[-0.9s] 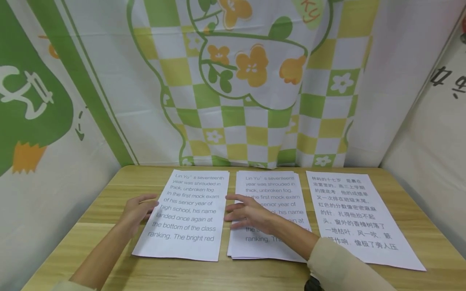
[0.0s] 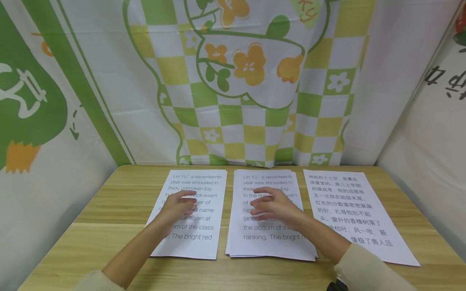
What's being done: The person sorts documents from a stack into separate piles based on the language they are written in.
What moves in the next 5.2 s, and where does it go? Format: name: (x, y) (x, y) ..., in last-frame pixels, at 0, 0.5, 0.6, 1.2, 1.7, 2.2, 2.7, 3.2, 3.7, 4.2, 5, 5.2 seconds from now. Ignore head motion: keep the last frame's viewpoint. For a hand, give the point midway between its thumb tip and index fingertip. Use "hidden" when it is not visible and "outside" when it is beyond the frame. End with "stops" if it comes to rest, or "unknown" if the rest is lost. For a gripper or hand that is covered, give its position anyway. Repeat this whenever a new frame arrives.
white sheet with English text: (270, 209) (270, 209) (270, 209) (270, 209) (272, 209) (272, 209) (272, 209) (271, 209) (269, 205) (269, 210) (262, 216) (259, 217)
left hand: (190, 198) (212, 201) (215, 202) (222, 203) stops
right hand: (248, 197) (277, 195) (283, 195) (298, 195) (299, 196) (300, 197) (300, 197) (298, 197) (294, 205) (293, 207) (288, 203) (285, 202)

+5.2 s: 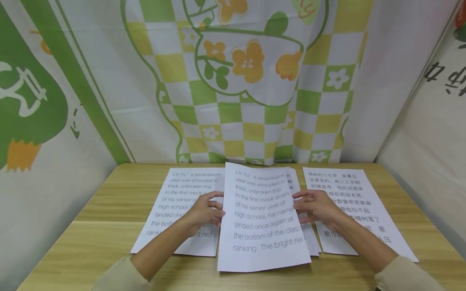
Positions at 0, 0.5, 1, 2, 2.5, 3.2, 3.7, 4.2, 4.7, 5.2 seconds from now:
white sheet with English text: (258, 214) (250, 212) (239, 211) (224, 209) (215, 209) (201, 209) (195, 209) (190, 208) (187, 208) (186, 209)
left hand: (219, 202) (211, 200) (201, 198) (187, 196) (178, 197) (163, 198) (157, 199) (151, 198) (148, 197) (147, 198)
right hand: (285, 200) (275, 196) (266, 195) (250, 194) (242, 196) (230, 197) (224, 196) (219, 195) (216, 199) (217, 199)

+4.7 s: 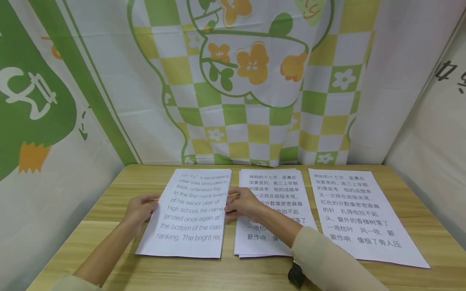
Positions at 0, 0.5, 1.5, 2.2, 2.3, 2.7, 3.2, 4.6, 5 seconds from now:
left hand: (154, 198) (153, 199) (184, 199) (220, 201) (223, 201) (227, 203) (228, 203) (230, 202) (231, 200)
right hand: (220, 200) (221, 201) (240, 201) (291, 197) (295, 196) (301, 197) (303, 196) (300, 199) (298, 197)

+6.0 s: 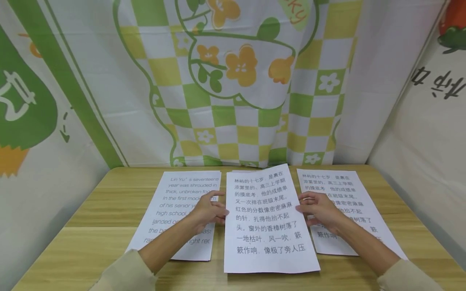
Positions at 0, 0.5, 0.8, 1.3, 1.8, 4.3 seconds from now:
white sheet with Chinese text: (264, 215) (274, 215) (283, 214) (300, 212) (312, 210) (342, 212)
left hand: (221, 202) (228, 203) (239, 202) (255, 202) (268, 200) (304, 214)
right hand: (287, 202) (297, 200) (307, 200) (323, 199) (332, 197) unknown

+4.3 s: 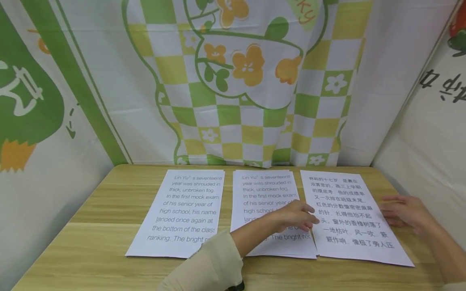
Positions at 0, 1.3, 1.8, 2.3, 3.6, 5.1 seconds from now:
left hand: (308, 215) (250, 202) (229, 200) stops

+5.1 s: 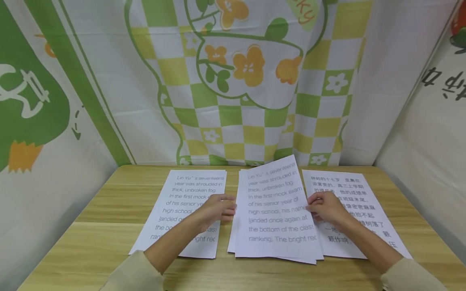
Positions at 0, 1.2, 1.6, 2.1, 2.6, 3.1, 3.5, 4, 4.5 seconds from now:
white sheet with English text: (273, 209) (274, 213) (269, 211) (259, 209) (244, 207) (230, 208) (217, 206) (205, 205) (193, 209)
left hand: (229, 202) (229, 203) (226, 202) (217, 202) (204, 200) (190, 199) (179, 197) (167, 195) (156, 196)
right hand: (298, 205) (297, 208) (295, 207) (285, 204) (271, 201) (257, 200) (245, 199) (231, 199) (221, 201)

